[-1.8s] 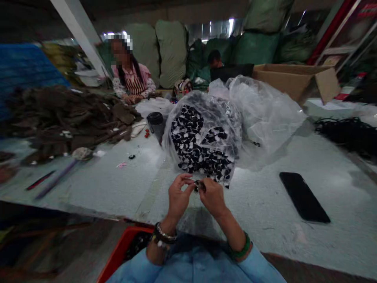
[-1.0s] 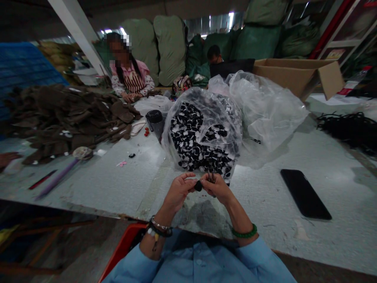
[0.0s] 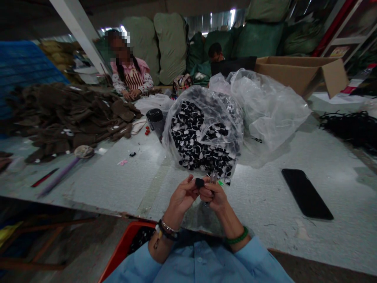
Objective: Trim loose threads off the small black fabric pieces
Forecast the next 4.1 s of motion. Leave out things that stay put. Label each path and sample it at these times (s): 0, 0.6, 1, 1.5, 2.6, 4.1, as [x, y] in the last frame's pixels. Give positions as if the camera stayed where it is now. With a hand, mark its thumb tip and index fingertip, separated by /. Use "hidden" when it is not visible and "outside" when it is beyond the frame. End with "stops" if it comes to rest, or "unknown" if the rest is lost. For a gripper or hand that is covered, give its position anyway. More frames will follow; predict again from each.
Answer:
small metal thread snips: [211, 181] [214, 180] [210, 185] [204, 180] [211, 187] [210, 192]
small black fabric piece: [200, 183] [200, 185] [196, 191] hidden hidden hidden
left hand: [196, 182]/[193, 177] [197, 183]/[192, 175] [195, 189]/[191, 177] [142, 219]/[138, 213] [203, 190]/[202, 189] [193, 184]/[193, 179]
right hand: [205, 185]/[203, 183] [206, 181]/[206, 184] [201, 188]/[201, 191] [205, 184]/[204, 183] [212, 188]/[209, 186] [204, 190]/[201, 185]

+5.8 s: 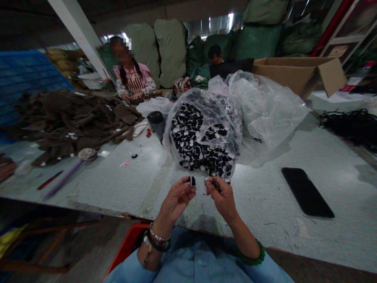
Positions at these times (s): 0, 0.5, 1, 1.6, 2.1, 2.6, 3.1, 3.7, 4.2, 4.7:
small metal thread snips: [215, 185] [205, 193] [207, 192] [210, 191] [212, 189] [211, 194] [211, 196] [211, 198] [211, 198] [222, 192]
small black fabric piece: [192, 182] [192, 181] [194, 183] [199, 184] [199, 185] [197, 190] [200, 192] [200, 195] [201, 196] [190, 192]
left hand: [190, 184]/[190, 178] [192, 186]/[190, 180] [192, 186]/[192, 185] [197, 189]/[198, 188] [199, 190]/[199, 189] [194, 190]/[194, 183] [198, 193]/[198, 188] [196, 194]/[196, 189] [197, 195]/[197, 190] [187, 191]/[185, 184]
right hand: [209, 183]/[208, 190] [201, 193]/[196, 193] [202, 193]/[200, 187] [206, 191]/[204, 185] [211, 188]/[205, 187] [205, 194]/[201, 193] [207, 194]/[201, 199] [206, 198]/[203, 205] [206, 198]/[205, 209] [215, 191]/[213, 190]

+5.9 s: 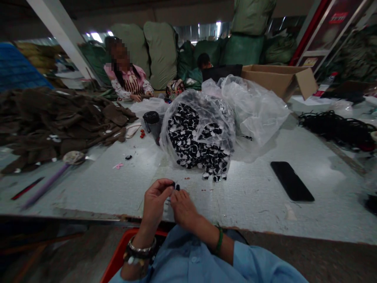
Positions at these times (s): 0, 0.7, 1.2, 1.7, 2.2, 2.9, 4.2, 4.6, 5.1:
small metal thread snips: hidden [218, 194] [208, 182] [204, 188] [206, 178] [203, 187] [206, 179] [213, 175] [215, 177]
small black fabric piece: [177, 187] [199, 186] [197, 181] [200, 186] [196, 184] [195, 184] [196, 179] [201, 181] [200, 179]
left hand: [172, 187]/[171, 183] [195, 186]/[193, 182] [196, 184]/[196, 178] [198, 189]/[197, 183] [192, 183]/[189, 176] [194, 186]/[194, 180] [194, 177]/[189, 171] [197, 180]/[193, 174] [197, 177]/[191, 171]

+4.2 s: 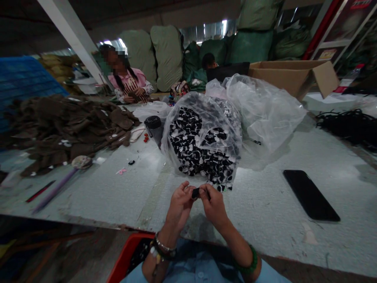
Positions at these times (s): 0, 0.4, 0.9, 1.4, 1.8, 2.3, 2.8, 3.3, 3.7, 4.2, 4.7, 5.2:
small metal thread snips: [207, 193] [214, 189] [217, 190] [213, 194] [214, 198] [213, 194] [217, 194] [212, 197] [223, 193] [218, 192] [219, 187] [208, 195]
small black fabric piece: [196, 193] [201, 195] [200, 192] [200, 195] [198, 198] [200, 198] [205, 193] [201, 195] [162, 226] hidden hidden hidden
small black fabric piece: hidden hidden hidden hidden hidden hidden hidden hidden [209, 186] [204, 187] [200, 188] [200, 191]
left hand: [194, 191]/[188, 183] [197, 193]/[193, 185] [197, 191]/[191, 182] [199, 195]/[196, 190] [198, 196]/[193, 186] [198, 194]/[193, 186] [200, 194]/[195, 185] [198, 195]/[193, 187] [160, 226]/[158, 217] [171, 213]/[171, 210] [199, 192]/[194, 185] [199, 196]/[194, 186]
right hand: [201, 191]/[199, 194] [205, 193]/[206, 196] [207, 191]/[209, 197] [204, 195]/[205, 198] [204, 200]/[203, 201] [205, 198]/[205, 198] [210, 194]/[211, 194] [205, 196]/[207, 200] [212, 194]/[211, 195] [208, 187]/[208, 189] [207, 188]/[208, 190] [204, 193]/[202, 196]

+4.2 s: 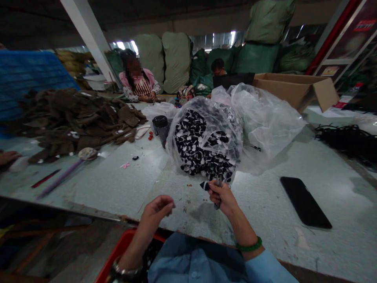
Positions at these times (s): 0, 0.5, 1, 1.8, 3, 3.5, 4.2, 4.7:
small metal thread snips: [218, 191] [219, 185] [208, 192] [202, 199] [202, 194] [216, 189] [213, 188] [212, 188]
small black fabric piece: [205, 186] [202, 185] [201, 188] [197, 194] [197, 194] [202, 194] [205, 186] [203, 187]
left hand: [173, 205]/[173, 203] [200, 188]/[196, 181] [200, 192]/[196, 182] [198, 197]/[199, 185] [195, 189]/[190, 183] [199, 190]/[196, 181] [202, 186]/[196, 181] [201, 186]/[195, 180]
right hand: [208, 185]/[208, 188] [207, 185]/[209, 187] [205, 190]/[203, 193] [202, 199]/[200, 197] [202, 192]/[200, 195] [206, 189]/[206, 192] [207, 187]/[204, 191] [206, 186]/[204, 186]

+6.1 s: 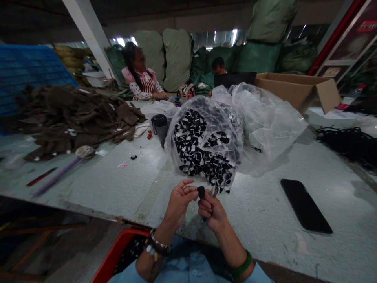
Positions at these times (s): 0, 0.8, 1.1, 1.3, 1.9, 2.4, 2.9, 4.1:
small metal thread snips: [212, 195] [212, 198] [214, 200] [221, 188] [219, 190] [216, 187] [215, 191] [206, 198]
small black fabric piece: [201, 192] [199, 198] [180, 209] hidden hidden hidden hidden hidden
small black fabric piece: hidden hidden hidden hidden [202, 186] [199, 182] [200, 187] [200, 194]
left hand: [198, 193]/[192, 182] [197, 197]/[195, 188] [176, 206]/[173, 196] [130, 243]/[126, 235] [196, 188]/[196, 185] [197, 189]/[197, 184] [199, 195]/[201, 192] [199, 197]/[196, 187]
right hand: [205, 194]/[206, 195] [205, 198]/[205, 199] [205, 197]/[204, 199] [215, 187]/[215, 189] [207, 186]/[208, 188] [206, 186]/[205, 186] [205, 189]/[205, 193] [204, 198]/[201, 200]

